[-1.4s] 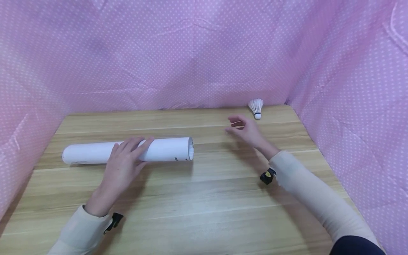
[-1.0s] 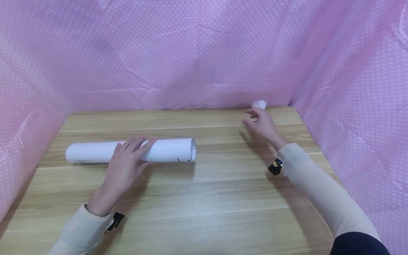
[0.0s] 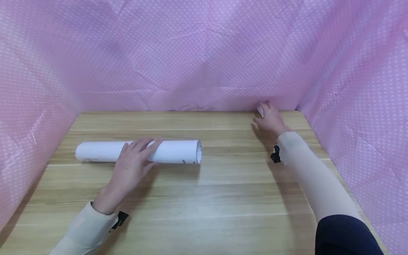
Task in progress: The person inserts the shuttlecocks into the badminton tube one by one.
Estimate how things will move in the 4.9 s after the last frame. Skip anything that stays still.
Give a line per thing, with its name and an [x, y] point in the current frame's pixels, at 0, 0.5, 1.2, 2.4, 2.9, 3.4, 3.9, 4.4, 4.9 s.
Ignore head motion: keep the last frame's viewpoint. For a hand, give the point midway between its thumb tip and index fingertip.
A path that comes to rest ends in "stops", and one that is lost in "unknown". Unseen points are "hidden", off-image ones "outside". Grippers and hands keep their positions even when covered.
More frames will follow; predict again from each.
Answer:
white feather shuttlecock: [261, 112] [258, 116] hidden [267, 132] [267, 133] [267, 132] [268, 132] [268, 132] [272, 131]
right hand: [257, 110] [252, 114] [247, 118] [239, 132] [244, 135] [249, 135] [253, 134] [255, 135] [256, 132]

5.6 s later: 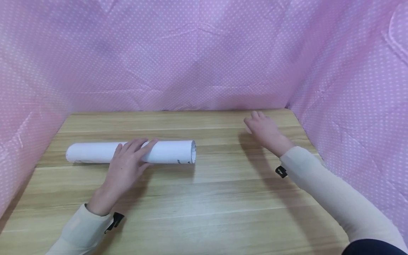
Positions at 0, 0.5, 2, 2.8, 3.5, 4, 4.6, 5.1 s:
white feather shuttlecock: [254, 129] [247, 130] [204, 151] [198, 150] stops
right hand: [250, 127] [243, 129] [209, 150] [198, 149] [192, 149] stops

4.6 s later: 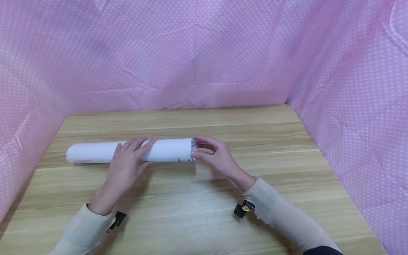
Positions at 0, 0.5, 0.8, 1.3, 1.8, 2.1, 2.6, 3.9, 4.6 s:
white badminton tube: [131, 151] [131, 151] [131, 151] [131, 151] [132, 152] [132, 151] [131, 150] [136, 138] [136, 129]
right hand: [192, 147] [192, 147] [192, 147] [191, 147] [192, 147] [192, 147] [191, 146] [212, 138] [229, 141]

